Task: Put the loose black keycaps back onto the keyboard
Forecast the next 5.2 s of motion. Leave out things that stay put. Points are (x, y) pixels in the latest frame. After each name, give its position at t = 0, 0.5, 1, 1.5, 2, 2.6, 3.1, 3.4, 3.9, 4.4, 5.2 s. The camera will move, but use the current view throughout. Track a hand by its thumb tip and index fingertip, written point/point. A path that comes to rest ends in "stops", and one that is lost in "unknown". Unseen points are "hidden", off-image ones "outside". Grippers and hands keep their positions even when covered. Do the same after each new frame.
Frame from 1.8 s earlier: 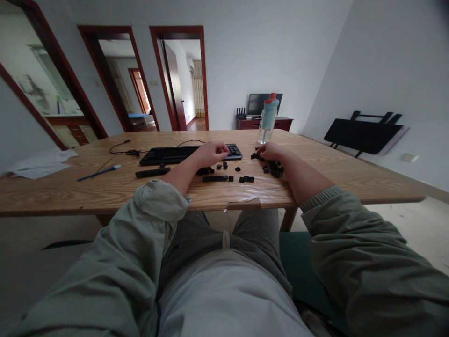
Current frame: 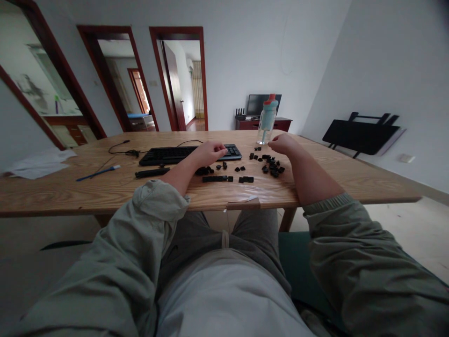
right hand: (267, 147)/(270, 149) (261, 160)/(260, 158) (256, 162)/(257, 160) (254, 161)/(256, 160) (253, 160)/(256, 160) (253, 161)/(254, 164) (253, 161)/(255, 163) (251, 161)/(252, 162) (248, 160)/(248, 161) (246, 165)/(245, 166) (256, 155)/(259, 157)

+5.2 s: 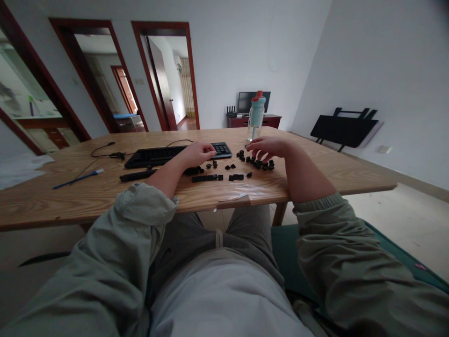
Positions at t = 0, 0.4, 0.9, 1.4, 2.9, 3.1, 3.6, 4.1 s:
left hand: (216, 154)/(213, 157) (216, 154)/(213, 158) (217, 154)/(213, 158) (225, 152)/(226, 148) (221, 149)/(215, 146) (221, 150)/(216, 147) (221, 158)/(218, 161) (222, 164)/(223, 161)
right hand: (245, 152)/(249, 154) (252, 157)/(257, 159) (247, 157)/(251, 157) (233, 136)/(232, 136) (219, 151)/(221, 146) (219, 151)/(220, 146) (223, 160)/(223, 159) (227, 155)/(225, 156)

